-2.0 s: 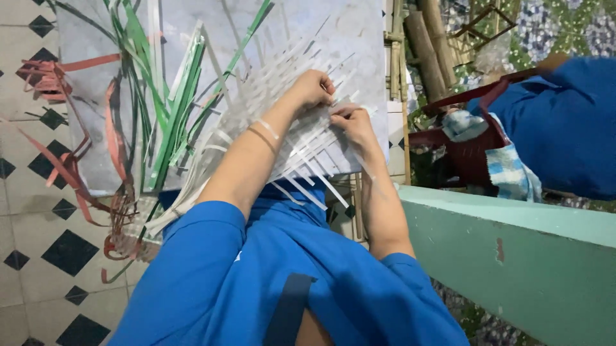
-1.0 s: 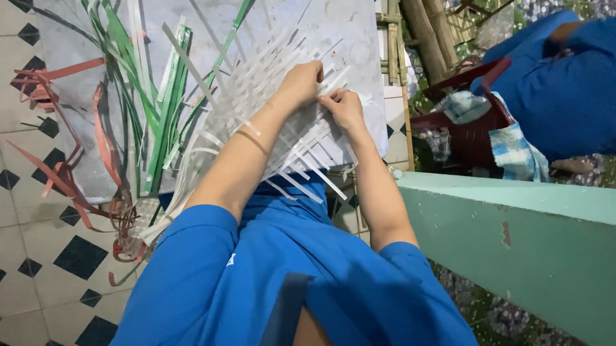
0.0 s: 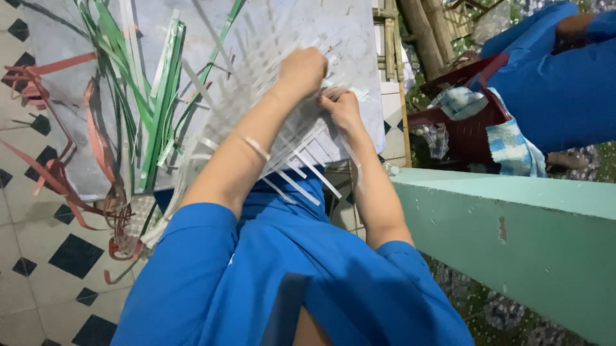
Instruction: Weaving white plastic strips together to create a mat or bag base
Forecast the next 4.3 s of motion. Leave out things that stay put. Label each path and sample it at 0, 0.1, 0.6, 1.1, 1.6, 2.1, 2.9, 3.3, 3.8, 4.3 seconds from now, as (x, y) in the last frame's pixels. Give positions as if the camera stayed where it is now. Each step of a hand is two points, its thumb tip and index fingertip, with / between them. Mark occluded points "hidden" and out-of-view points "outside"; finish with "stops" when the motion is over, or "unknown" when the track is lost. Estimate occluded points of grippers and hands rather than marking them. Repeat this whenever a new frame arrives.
long white plastic strip: (352, 154) (352, 152) (341, 151) (340, 152) (342, 155) (342, 154) (338, 156) (351, 149) stops
left hand: (313, 75)/(319, 76) (322, 86)/(329, 75) (312, 81)/(323, 82) (317, 83)/(316, 89) (312, 81)/(313, 81) (310, 89)/(315, 81) (304, 92)/(304, 91) (295, 88)/(301, 92) (299, 86)/(301, 89) (293, 88)/(296, 89)

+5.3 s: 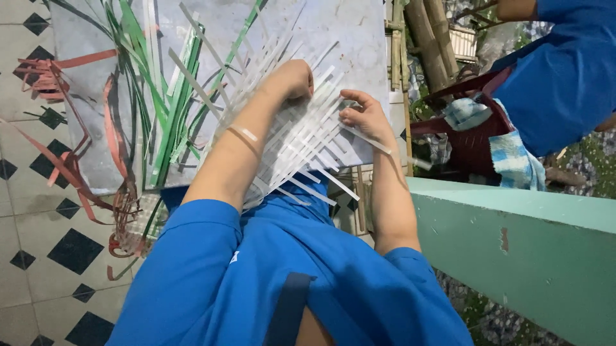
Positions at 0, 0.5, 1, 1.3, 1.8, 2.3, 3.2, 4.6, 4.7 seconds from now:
long white plastic strip: (368, 139) (410, 126) (386, 120) (387, 131) (386, 118) (387, 112) stops
left hand: (301, 99)/(310, 99) (302, 98)/(311, 98) (310, 97)/(312, 96) (308, 98)/(314, 99) (304, 92)/(304, 98) (308, 86)/(317, 87) (319, 90)/(317, 86) (305, 90)/(319, 95) (312, 95)/(320, 95)
right hand: (341, 114)/(340, 95) (366, 141)/(363, 127) (320, 111)/(320, 109) (318, 102)/(316, 105) (319, 100)/(318, 104) stops

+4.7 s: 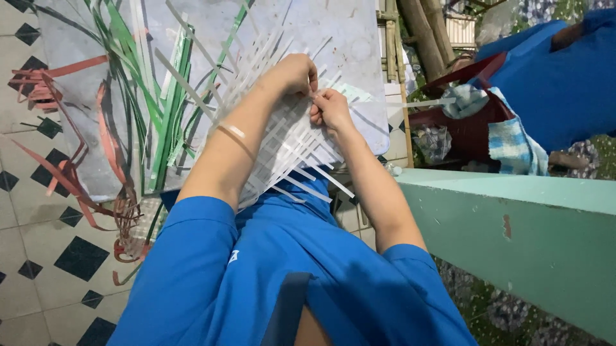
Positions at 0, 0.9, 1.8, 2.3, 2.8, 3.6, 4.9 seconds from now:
left hand: (305, 93)/(313, 93) (289, 88)/(306, 75) (292, 63)/(305, 62) (307, 60)/(314, 55) (303, 62)/(312, 69) (303, 69)/(311, 80) (300, 79)/(306, 67)

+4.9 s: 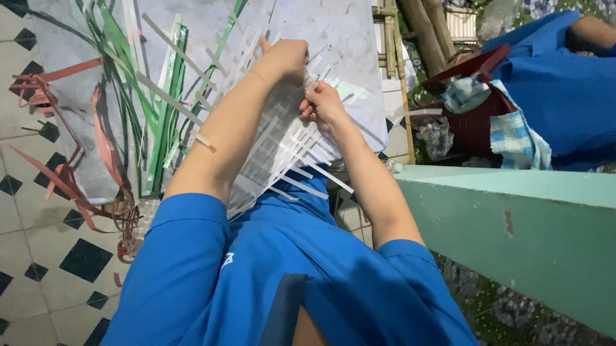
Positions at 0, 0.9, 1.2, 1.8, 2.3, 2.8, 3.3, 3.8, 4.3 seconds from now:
left hand: (294, 79)/(301, 66) (298, 78)/(298, 75) (288, 79)/(296, 84) (291, 70)/(300, 76) (294, 78)/(296, 78) (293, 78)/(301, 77) (297, 81)/(303, 74) (290, 73)/(306, 66) (289, 70)/(301, 64)

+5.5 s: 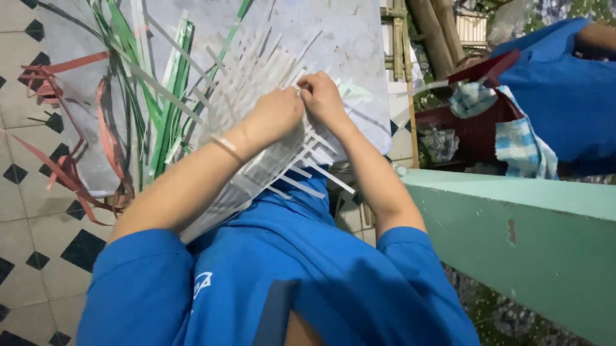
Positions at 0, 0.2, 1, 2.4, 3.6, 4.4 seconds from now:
long white plastic strip: (375, 93) (379, 94) (373, 98) (362, 118) (344, 126) hidden
left hand: (297, 106)/(294, 110) (283, 102)/(282, 99) (289, 93)/(285, 88) (288, 79)/(285, 83) (284, 81)/(284, 77) (281, 77)/(277, 75)
right hand: (301, 91)/(299, 85) (298, 92)/(301, 87) (296, 90)/(298, 89) (346, 114)/(344, 108) (333, 121)/(331, 114) (328, 125)/(332, 119)

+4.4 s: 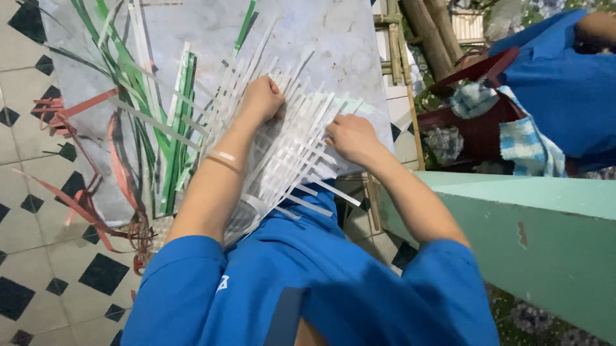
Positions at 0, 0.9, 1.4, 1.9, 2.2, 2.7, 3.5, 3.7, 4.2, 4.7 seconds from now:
left hand: (278, 98)/(275, 95) (288, 99)/(284, 103) (284, 86)/(291, 74) (289, 78)/(283, 77) (292, 83)/(286, 80) (297, 78)/(298, 78) (276, 104)/(276, 102) (276, 103)/(275, 100) (274, 103)/(277, 97) (275, 98)/(275, 92)
right hand: (327, 140)/(330, 134) (289, 99)/(288, 96) (298, 102)/(297, 103) (291, 100)/(291, 101) (294, 99)/(290, 100) (293, 100)/(291, 101) (288, 100)/(288, 99) stops

